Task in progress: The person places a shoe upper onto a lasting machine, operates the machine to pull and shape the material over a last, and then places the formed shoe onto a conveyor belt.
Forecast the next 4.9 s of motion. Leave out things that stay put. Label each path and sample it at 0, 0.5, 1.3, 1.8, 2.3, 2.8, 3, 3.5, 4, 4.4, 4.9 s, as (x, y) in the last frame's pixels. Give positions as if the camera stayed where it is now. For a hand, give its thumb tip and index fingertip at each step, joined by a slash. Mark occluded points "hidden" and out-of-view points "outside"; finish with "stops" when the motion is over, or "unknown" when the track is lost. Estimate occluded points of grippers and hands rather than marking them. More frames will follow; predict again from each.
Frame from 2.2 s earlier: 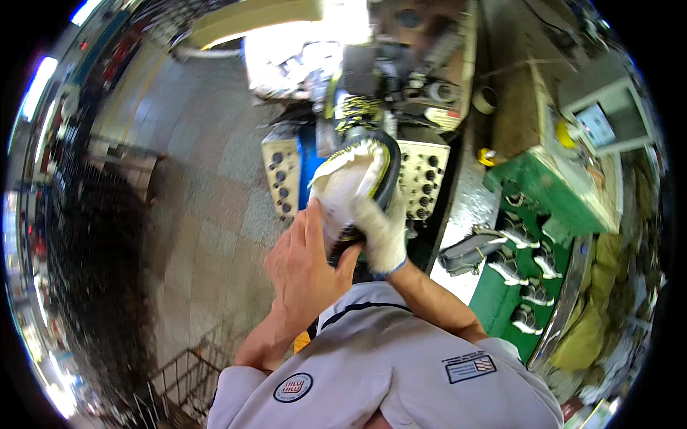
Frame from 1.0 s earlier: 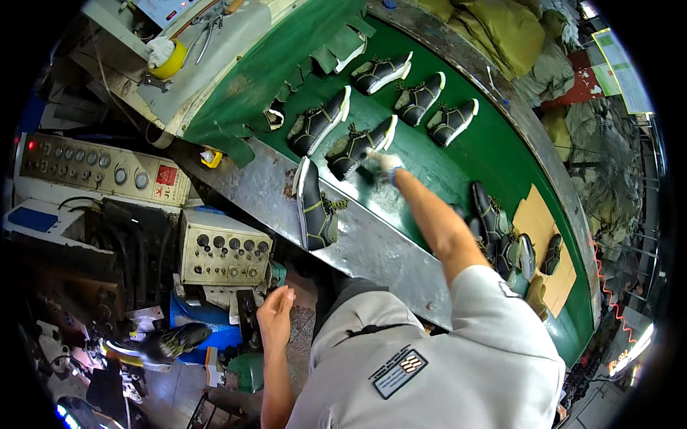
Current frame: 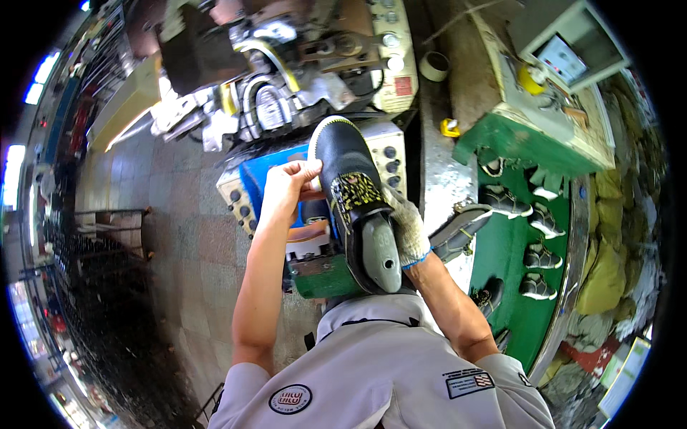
black shoe with yellow laces: hidden hidden hidden hidden hidden (280, 269) (372, 252) (482, 296) (490, 287) stops
black shoe with yellow laces: (354, 202) (269, 150) (272, 148) (262, 157) (262, 157) (262, 157) (262, 157) (244, 164) (244, 149) hidden hidden
black shoe with yellow laces: (505, 201) (505, 201) (505, 201) (505, 201) (505, 201) (505, 201) (505, 201) (505, 201) (516, 215) (511, 202) (308, 175)
left hand: (318, 162)/(319, 168) (243, 144)/(243, 136) (258, 155)/(282, 163) (294, 208)/(285, 200) (310, 242)/(299, 233) (252, 295)/(267, 266) (292, 244)/(300, 248) (256, 169)/(240, 169) (261, 169)/(243, 157) (299, 197)/(292, 188) (273, 154)/(275, 150)
right hand: (384, 189)/(366, 180) (299, 134)/(296, 129) (302, 141)/(297, 145) (372, 158)/(360, 151) (385, 186)/(384, 181) (341, 227)/(312, 211) (406, 218)/(381, 206) (500, 258)/(499, 271) (510, 212)/(509, 214) (512, 209)/(488, 193) (339, 160)/(324, 159)

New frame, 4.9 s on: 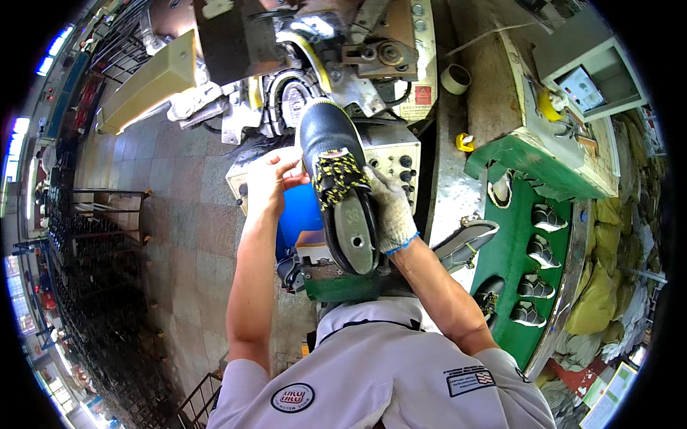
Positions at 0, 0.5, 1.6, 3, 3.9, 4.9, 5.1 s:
black shoe with yellow laces: hidden hidden hidden (435, 255) (499, 330) stops
black shoe with yellow laces: (338, 184) (293, 143) (292, 160) (292, 160) hidden hidden hidden
black shoe with yellow laces: (527, 314) (527, 314) (527, 314) (527, 314) (532, 319) (471, 242) (399, 223)
left hand: (296, 155)/(298, 150) (263, 140)/(269, 134) (288, 176)/(301, 172) (415, 231)/(411, 217) (453, 253)/(447, 248) (460, 201)/(453, 200) (360, 176)/(363, 176)
right hand: (366, 170)/(349, 166) (320, 136)/(315, 132) (355, 154)/(348, 147) (476, 241)/(452, 222) (520, 316)/(514, 329) (488, 244)/(467, 231) (433, 218)/(407, 206)

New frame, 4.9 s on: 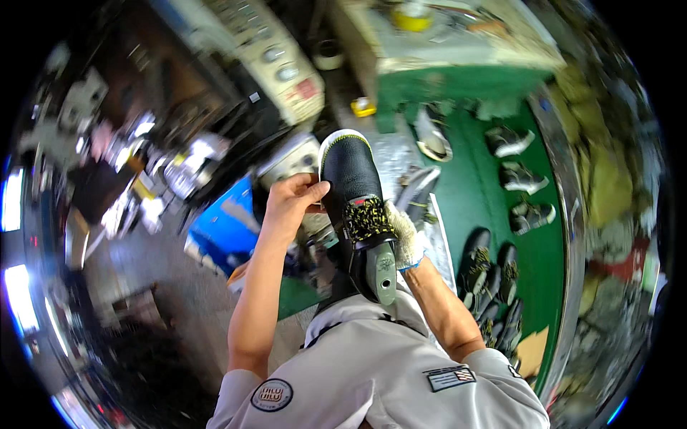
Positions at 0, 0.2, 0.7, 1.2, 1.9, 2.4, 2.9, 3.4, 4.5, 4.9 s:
black shoe with yellow laces: hidden hidden hidden hidden hidden hidden hidden (260, 257) (491, 271) (480, 267)
black shoe with yellow laces: (359, 212) (273, 235) (227, 243) (198, 221) (197, 212) (200, 210) (204, 209) (204, 209) (157, 214) (166, 230)
left hand: (323, 182)/(325, 182) (239, 211)/(244, 208) (177, 214)/(192, 218) (179, 224)/(188, 218) (183, 219)/(206, 214) (188, 220)/(203, 212) (218, 260)/(220, 254) (266, 256)/(260, 262) (186, 229)/(174, 233) (187, 242)/(179, 244)
right hand: (386, 203)/(364, 201) (288, 217)/(278, 216) (244, 217)/(231, 227) (204, 201)/(207, 189) (205, 191)/(205, 194) (212, 191)/(213, 203) (265, 191)/(259, 188) (320, 215)/(323, 208) (512, 243)/(505, 246) (519, 226)/(522, 240)

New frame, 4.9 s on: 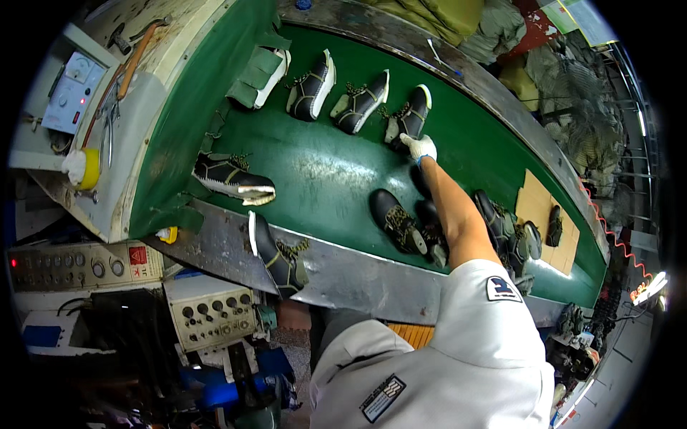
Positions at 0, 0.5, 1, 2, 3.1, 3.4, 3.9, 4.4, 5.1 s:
black shoe with yellow laces: (185, 427) (202, 425) hidden hidden hidden hidden hidden (264, 416) (306, 320)
black shoe with yellow laces: (409, 116) (399, 143) (205, 398) (193, 427) (178, 425) (179, 421) (186, 424) stops
left hand: (200, 421)/(199, 423) outside (182, 386)/(186, 374) (175, 425)/(179, 416) (184, 421)/(183, 407) (188, 417)/(186, 404) (244, 377)/(234, 380) (250, 425)/(241, 423) (225, 405)/(213, 399)
right hand: (402, 135)/(421, 139) (412, 165)/(397, 159) (205, 369)/(205, 368) (183, 409)/(180, 400) (169, 404)/(170, 397) (173, 398)/(178, 396) (199, 361)/(196, 351) (215, 390)/(212, 369) (256, 327)/(257, 321)

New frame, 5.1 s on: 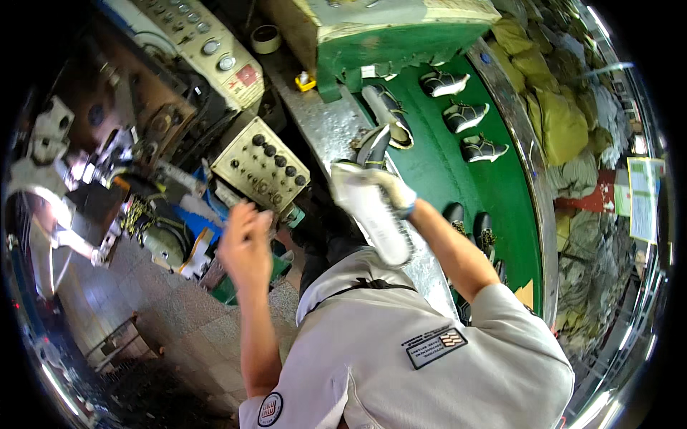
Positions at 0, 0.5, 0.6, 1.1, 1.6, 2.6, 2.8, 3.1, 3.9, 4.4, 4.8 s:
black shoe with yellow laces: (372, 214) (430, 202) (430, 202) (430, 202) (430, 202) (430, 202) (430, 202) (430, 202) (430, 202) (430, 202) hidden
black shoe with yellow laces: (152, 228) (142, 230) (143, 234) (139, 221) (160, 245) (205, 290) stops
black shoe with yellow laces: (372, 148) (359, 167) (360, 167) (326, 156) (212, 233) (144, 223) (146, 218) (147, 217) (147, 213) (151, 211) (162, 200)
left hand: (262, 216)/(247, 205) (167, 244)/(161, 249) (168, 246)/(162, 248) (169, 252)/(161, 246) (171, 231)/(177, 221) (134, 228)/(141, 217) (138, 224)/(154, 210) (141, 223)/(158, 210) (138, 219)/(156, 203) (144, 218)/(159, 202) (161, 211)/(181, 202)
right hand: (365, 174)/(350, 179) (352, 167)/(377, 157) (355, 168)/(375, 162) (359, 137)/(332, 120) (237, 209)/(227, 211) (152, 204)/(149, 195) (153, 198)/(149, 189) (153, 197)/(151, 180) (154, 191)/(158, 190) (163, 191)/(167, 191) (176, 178)/(177, 179)

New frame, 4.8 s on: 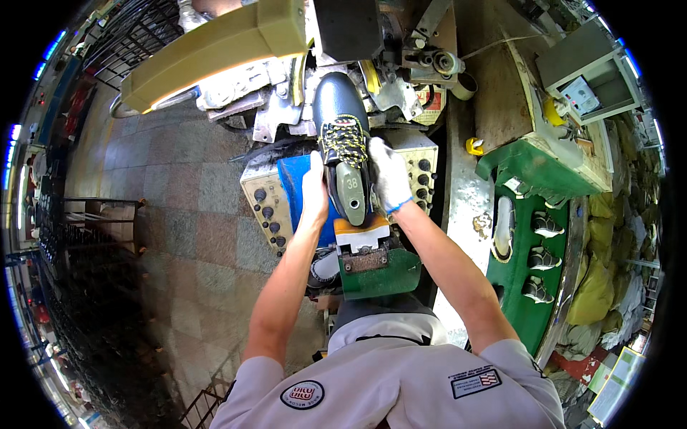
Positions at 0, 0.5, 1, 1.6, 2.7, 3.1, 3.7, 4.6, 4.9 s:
black shoe with yellow laces: (324, 268) (327, 272) (295, 286) (505, 270) (518, 315) (518, 315) hidden hidden hidden
black shoe with yellow laces: (343, 148) (335, 162) (335, 162) (335, 162) (335, 162) hidden hidden hidden hidden
black shoe with yellow laces: (537, 290) (537, 290) (537, 290) (537, 290) (534, 298) (536, 276) (405, 200) (330, 149) (330, 146)
left hand: (318, 153)/(339, 162) (343, 267)/(335, 261) (307, 300)/(290, 285) (471, 245)/(456, 254) (438, 280)/(431, 284) (491, 247)/(482, 242) (351, 163)/(349, 161) (297, 154)/(328, 153) (300, 148)/(335, 150)
right hand: (373, 142)/(363, 142) (439, 209)/(432, 198) (437, 245)/(430, 221) (501, 257)/(492, 220) (534, 293)/(530, 296) (532, 289)/(526, 274) (425, 186)/(404, 184) (348, 137)/(347, 140) (350, 130)/(364, 103)

